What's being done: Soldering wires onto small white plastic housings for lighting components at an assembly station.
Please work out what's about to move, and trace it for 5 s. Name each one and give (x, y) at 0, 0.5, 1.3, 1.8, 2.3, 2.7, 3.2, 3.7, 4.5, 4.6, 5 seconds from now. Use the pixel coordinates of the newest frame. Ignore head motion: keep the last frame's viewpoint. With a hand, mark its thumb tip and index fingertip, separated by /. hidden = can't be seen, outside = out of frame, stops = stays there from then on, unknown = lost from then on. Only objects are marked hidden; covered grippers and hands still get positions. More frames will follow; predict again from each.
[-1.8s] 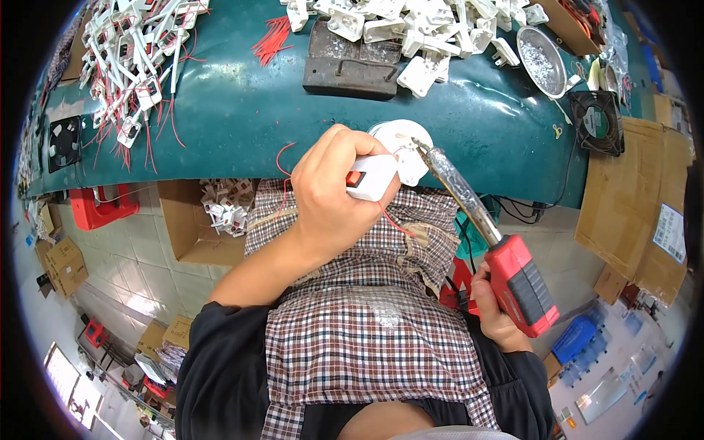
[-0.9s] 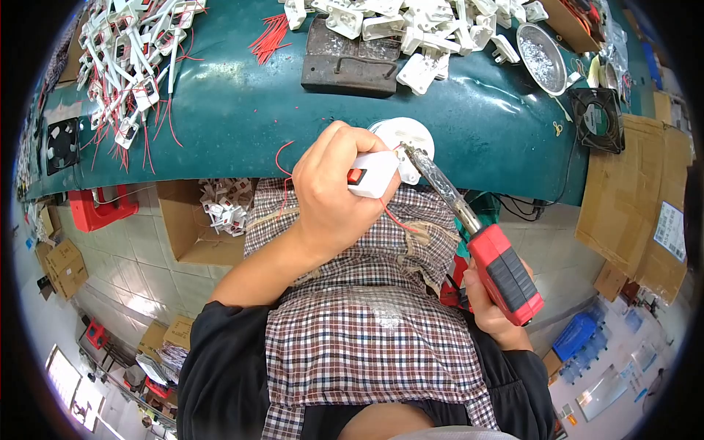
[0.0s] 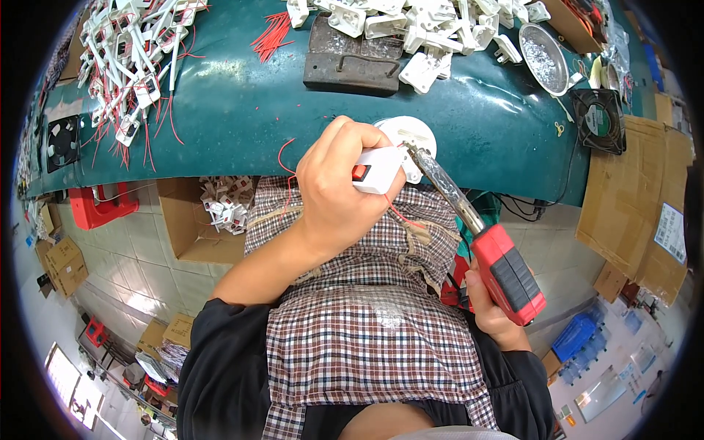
red soldering gun: (495, 250) (533, 241) (478, 149) (525, 179) (511, 144) (502, 148) (543, 192) (529, 270) (510, 259) (510, 260) (519, 265)
white switch housing with red wires: (375, 170) (376, 168) (382, 138) (381, 134) (373, 119) (376, 120) (378, 127) (387, 123) (391, 122) stops
white plastic plug base: (411, 157) (411, 157) (412, 155) (412, 141) (412, 147) stops
left hand: (393, 152)/(380, 149) (391, 152)/(380, 149) (393, 138)/(381, 122) (390, 146)/(391, 112) (388, 157)/(401, 143) (399, 163)/(393, 152) (392, 164)/(389, 153) (397, 161)/(394, 155) (397, 162)/(398, 153) stops
right hand: (462, 277)/(469, 268) (478, 262)/(483, 259) (402, 182)/(461, 153) (424, 203)/(467, 165) (421, 180)/(427, 166) (424, 171)/(448, 154) (472, 214)/(493, 182) (484, 296)/(494, 280) (478, 290)/(486, 278) (478, 290)/(487, 281) (483, 295)/(491, 282)

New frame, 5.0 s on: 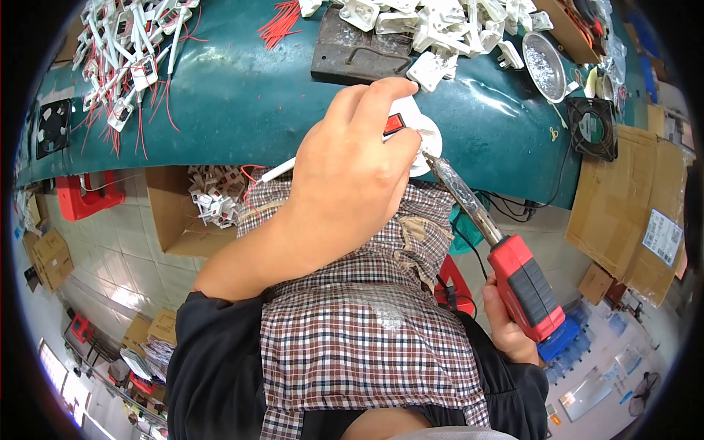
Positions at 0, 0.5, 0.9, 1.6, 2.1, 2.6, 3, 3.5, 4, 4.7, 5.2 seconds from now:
red soldering gun: (514, 262) (507, 259) (516, 266) (587, 177) (475, 58) (485, 43) (501, 44) (503, 150) (407, 121) (470, 133) (533, 140)
white switch housing with red wires: (399, 118) (399, 117) (398, 117) (392, 115) (388, 116) (243, 121) (194, 201) hidden hidden hidden hidden
white plastic plug base: (426, 143) (426, 142) (425, 142) (422, 145) (419, 145) (278, 165) (215, 212) hidden hidden hidden hidden
white plastic plug base: (427, 70) (427, 70) (427, 70) (427, 70) (427, 70) (429, 65) (445, 64) (433, 144) (425, 146) (414, 149) (425, 143)
white switch housing with red wires: hidden hidden hidden hidden hidden hidden hidden (181, 10) outside (378, 113) (377, 128)
left hand: (401, 157)/(406, 147) (402, 158)/(405, 150) (403, 157)/(404, 150) (403, 156)/(401, 148) (407, 158)/(400, 148) (253, 173)/(241, 173) (169, 195)/(167, 190) (188, 30)/(178, 26) (169, 21)/(165, 10) (333, 139)/(360, 112) (352, 131)/(387, 146)
right hand: (478, 291)/(488, 278) (475, 285)/(484, 276) (477, 294)/(487, 280) (529, 184)/(549, 167) (419, 93)/(483, 63) (420, 77)/(484, 56) (439, 73)/(493, 59) (436, 154)/(497, 139) (421, 151)/(447, 129) (415, 175)/(455, 129) (425, 173)/(475, 138)

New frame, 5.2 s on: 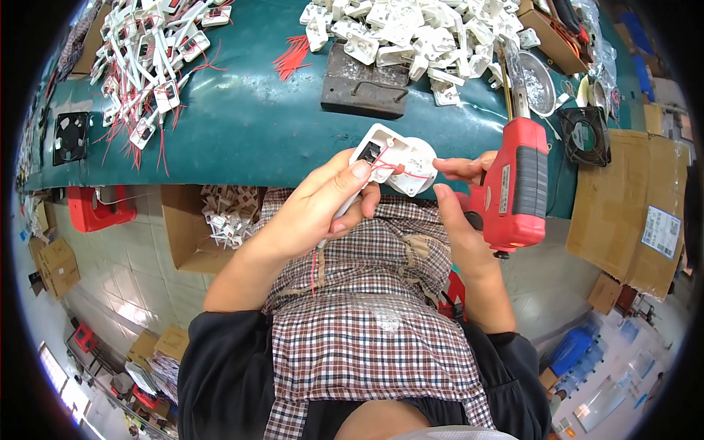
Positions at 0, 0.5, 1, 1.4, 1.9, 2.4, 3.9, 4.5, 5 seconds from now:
red soldering gun: (519, 154) (514, 147) (521, 147) (529, 151) (502, 163) (533, 204) (493, 268) stops
white switch housing with red wires: (380, 153) (397, 160) (416, 183) (406, 179) (375, 189) (375, 174) stops
left hand: (358, 156)/(389, 168) (386, 177)/(395, 166) (403, 200)/(414, 160) (393, 196)/(412, 171) (401, 209)/(394, 187) (394, 170)/(382, 156) (394, 173)/(387, 158) (393, 169)/(388, 158) (397, 175)/(388, 160)
right hand: (424, 191)/(467, 157) (416, 185)/(459, 149) (420, 194)/(466, 151) (433, 201)/(478, 155) (420, 209)/(453, 173) (476, 233)/(501, 195) (453, 292)/(461, 282) stops

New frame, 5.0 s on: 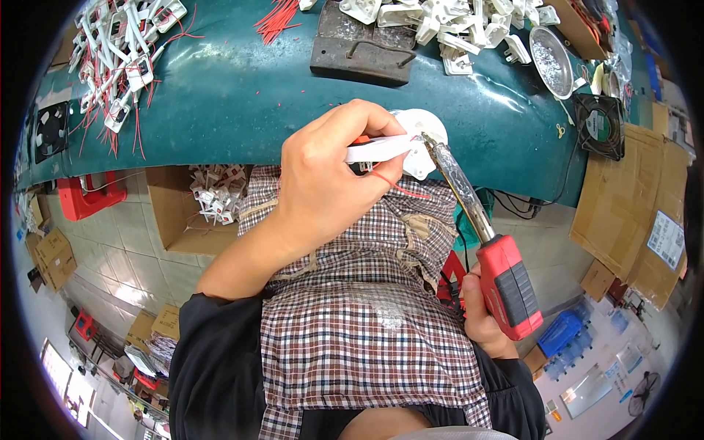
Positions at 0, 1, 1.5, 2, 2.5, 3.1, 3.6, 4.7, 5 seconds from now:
red soldering gun: (500, 262) (507, 263) (521, 192) (518, 186) (525, 152) (494, 144) (554, 252) (509, 264) (511, 265)
white switch housing with red wires: (380, 148) (380, 149) (380, 149) (379, 146) (376, 119) (378, 124) (382, 126) (386, 129) (388, 128)
right hand: (456, 284)/(464, 272) (458, 283)/(469, 271) (419, 215)/(456, 183) (409, 209)/(425, 195) (428, 180)/(469, 144) (421, 172)/(473, 151) (497, 270)/(519, 237) (474, 282)/(483, 271) (478, 281)/(491, 273)

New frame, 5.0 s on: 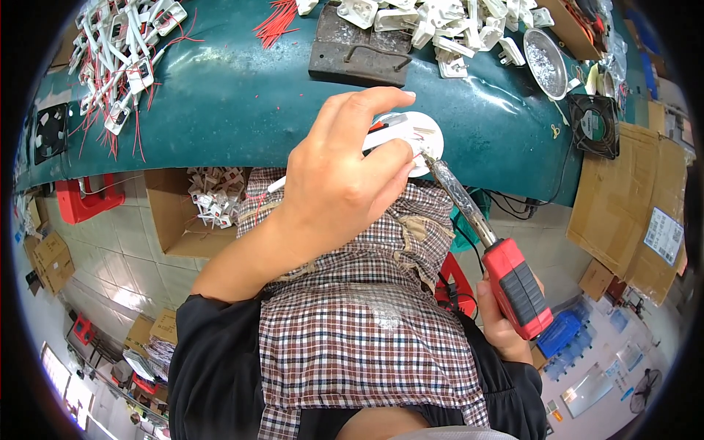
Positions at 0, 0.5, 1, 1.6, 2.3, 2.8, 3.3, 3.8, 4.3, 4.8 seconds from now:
red soldering gun: (507, 264) (509, 267) (520, 272) (551, 51) (577, 135) (550, 155) (493, 160) (501, 176) (481, 191) (445, 204)
white plastic plug base: (422, 142) (422, 143) (421, 141) (416, 145) (416, 146) (362, 144) (208, 214) hidden hidden hidden
white switch housing with red wires: (384, 131) (384, 131) (382, 129) (375, 133) (380, 129) (315, 105) (191, 201) hidden hidden hidden
white plastic plug base: (510, 52) (510, 52) (510, 52) (510, 52) (494, 112) (453, 139) (424, 145) (433, 149) (431, 148) (426, 150)
white switch housing with red wires: hidden hidden hidden hidden hidden hidden hidden (139, 66) (89, 81) hidden
left hand: (396, 164)/(398, 156) (397, 164)/(397, 156) (397, 163)/(398, 154) (393, 164)/(392, 153) (401, 165)/(398, 156) (335, 156)/(323, 147) (172, 205)/(166, 199) (151, 66)/(133, 69) (111, 59)/(78, 75) unknown
right hand: (475, 281)/(487, 273) (475, 281)/(487, 270) (483, 289)/(493, 278) (520, 81)/(552, 64) (492, 139)/(530, 119) (456, 171)/(500, 142) (426, 172)/(453, 152) (431, 178)/(459, 165) (430, 174)/(468, 172) (421, 180)/(454, 177)

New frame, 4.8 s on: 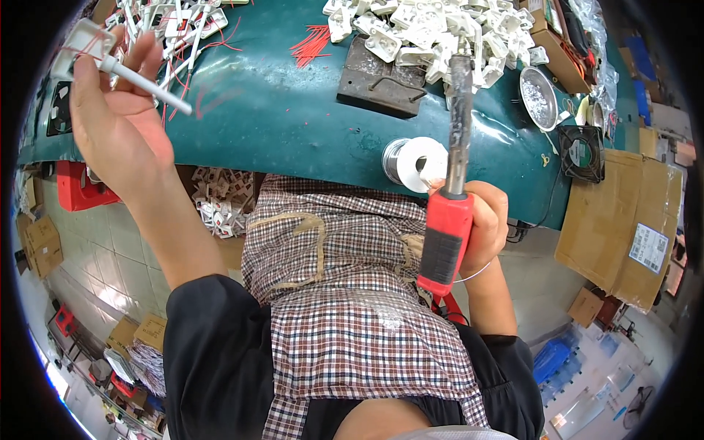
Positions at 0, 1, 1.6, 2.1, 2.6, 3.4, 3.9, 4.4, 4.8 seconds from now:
red soldering gun: (449, 218) (464, 166) (518, 143) (512, 140) (495, 156) (493, 274) (490, 269) stops
white plastic plug base: (436, 169) (422, 164) (426, 171) stops
white switch housing with red wires: (86, 48) (350, 144) (392, 170) (388, 169) (383, 181) (390, 168) (395, 170) stops
left hand: (81, 67)/(105, 40) (326, 154)/(353, 132) (385, 205)/(392, 161) (403, 189)/(389, 173) (405, 187)/(398, 168) (406, 164)/(398, 156) (407, 168)/(401, 160) unknown
right hand: (427, 197)/(458, 192) (413, 187)/(465, 158) (428, 177)/(457, 145) (426, 183)/(457, 146) (428, 188)/(453, 159) (451, 300)/(459, 281) (451, 295)/(457, 282) stops

